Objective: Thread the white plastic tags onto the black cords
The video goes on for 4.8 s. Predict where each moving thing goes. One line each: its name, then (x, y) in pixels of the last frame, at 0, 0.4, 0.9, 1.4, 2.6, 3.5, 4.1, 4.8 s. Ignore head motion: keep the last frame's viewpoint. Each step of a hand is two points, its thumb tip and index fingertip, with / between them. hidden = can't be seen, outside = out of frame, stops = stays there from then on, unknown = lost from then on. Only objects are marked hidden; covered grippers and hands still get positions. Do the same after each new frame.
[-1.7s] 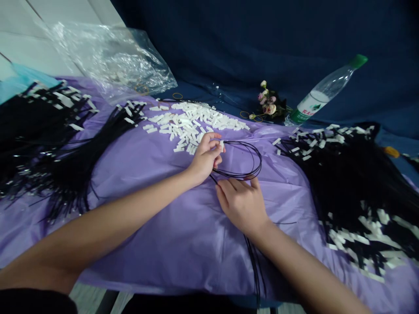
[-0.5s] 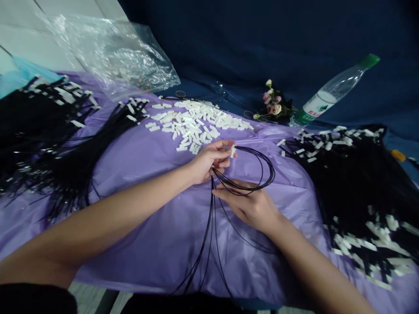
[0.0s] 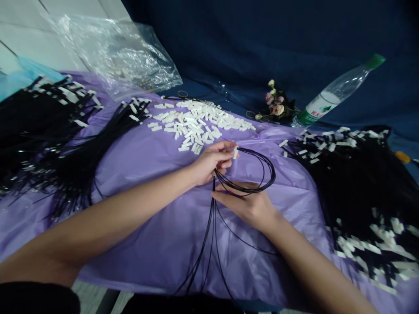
looped black cord bundle with white tags: (238, 186) (239, 184) (239, 179) (238, 175) (240, 182) (240, 183) (241, 186) (240, 192)
left hand: (236, 155)/(237, 148) (236, 155)/(237, 148) (235, 154)/(235, 151) (235, 153)/(233, 149) (237, 157)/(238, 150) (238, 156)/(238, 151) (240, 158)/(238, 154) (242, 163)/(241, 158)
right hand: (219, 197)/(214, 196) (225, 198)/(216, 198) (231, 196)/(227, 194) (254, 190)/(256, 185) (263, 176)/(261, 157) (265, 176)/(261, 158) (263, 178)/(254, 160) (252, 171)/(250, 158)

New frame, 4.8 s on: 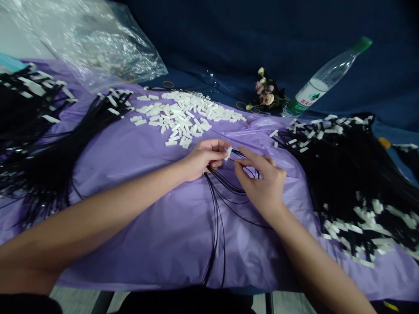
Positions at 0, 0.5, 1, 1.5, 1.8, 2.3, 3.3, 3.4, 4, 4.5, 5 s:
looped black cord bundle with white tags: (229, 185) (224, 183) (224, 182) (225, 183) (225, 183) (225, 174) (219, 171) (222, 173) (229, 176) stops
left hand: (230, 155)/(230, 150) (230, 156)/(230, 151) (230, 154)/(230, 150) (231, 154)/(229, 151) (230, 153)/(229, 150) (225, 148)/(226, 145) (226, 150)/(226, 147) (227, 150)/(226, 146) stops
right hand: (241, 163)/(238, 149) (233, 163)/(226, 154) (234, 162)/(231, 152) (236, 160)/(235, 158) (236, 159)/(237, 155) (227, 195)/(216, 195) (229, 187)/(222, 183) (233, 178)/(240, 161) (309, 143)/(316, 135) (248, 171)/(257, 154) (247, 171)/(253, 154)

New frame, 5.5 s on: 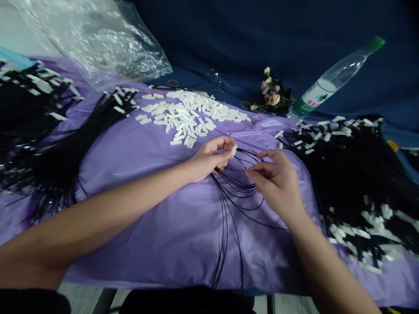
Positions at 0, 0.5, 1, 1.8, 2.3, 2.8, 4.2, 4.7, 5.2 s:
looped black cord bundle with white tags: (236, 181) (234, 185) (234, 183) (238, 173) (237, 175) (235, 180) stops
left hand: (238, 153)/(235, 149) (238, 154)/(235, 151) (237, 155)/(235, 148) (232, 145)/(229, 145) (233, 150)/(232, 145) (236, 152)/(234, 148) stops
right hand: (247, 171)/(258, 159) (244, 164)/(239, 156) (245, 165)/(240, 159) (244, 207)/(233, 206) (329, 142)/(323, 136) (253, 172)/(256, 156) (258, 166)/(252, 156) (256, 167)/(249, 156) (253, 165)/(247, 156)

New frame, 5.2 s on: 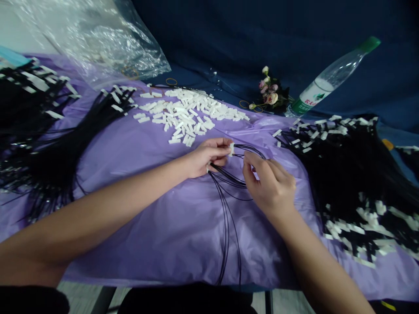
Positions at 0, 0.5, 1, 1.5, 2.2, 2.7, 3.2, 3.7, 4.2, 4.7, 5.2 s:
looped black cord bundle with white tags: (232, 179) (232, 177) (231, 176) (230, 176) (227, 174) (227, 173) (226, 173) (225, 175) (225, 175) (232, 177) (239, 175)
right hand: (251, 163)/(245, 154) (246, 163)/(241, 149) (245, 161)/(238, 152) (243, 175)/(239, 172) (231, 196)/(221, 196) (232, 196)/(225, 197) (237, 194)/(230, 191) (238, 192)/(226, 193) (231, 196)/(220, 197) (247, 173)/(257, 159) (356, 143)/(346, 139)

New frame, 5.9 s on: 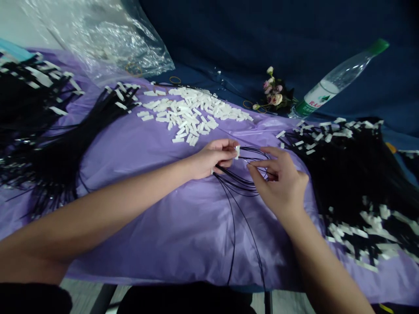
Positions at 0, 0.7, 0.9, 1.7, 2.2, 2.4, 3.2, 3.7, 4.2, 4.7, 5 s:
looped black cord bundle with white tags: (237, 180) (236, 182) (236, 182) (233, 183) (240, 169) (241, 168) (243, 173) (238, 176) (238, 177) (236, 179) (233, 179)
left hand: (240, 155)/(239, 149) (244, 156)/(241, 152) (245, 157)/(240, 152) (242, 155)/(237, 151) (234, 144)/(231, 142) (234, 144)/(230, 144) (237, 149)/(235, 145) (237, 151)/(235, 146) (237, 152)/(237, 145) (239, 154)/(238, 148) (239, 153)/(237, 149)
right hand: (253, 166)/(261, 151) (248, 166)/(259, 161) (250, 165)/(258, 164) (248, 160)/(248, 171) (236, 206)/(234, 212) (243, 201)/(239, 203) (279, 166)/(286, 154) (255, 172)/(263, 169) (252, 171)/(260, 169) (251, 166)/(253, 162) (245, 162)/(242, 163)

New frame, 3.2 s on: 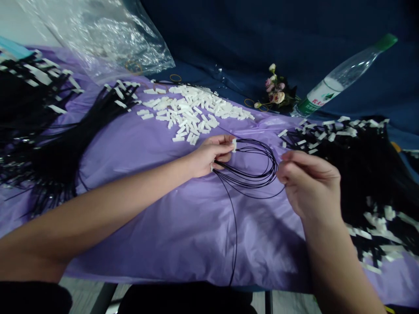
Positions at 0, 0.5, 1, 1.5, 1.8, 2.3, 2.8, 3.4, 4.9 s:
looped black cord bundle with white tags: (245, 173) (240, 175) (240, 177) (238, 179) (234, 178) (241, 170) (245, 169) (240, 174) (234, 175)
right hand: (282, 166)/(289, 154) (256, 172)/(265, 169) (254, 171)/(262, 169) (253, 165)/(255, 162) (247, 162)/(244, 163) (233, 203)/(222, 206) (320, 141)/(330, 131) (249, 168)/(265, 147) (248, 160)/(249, 152)

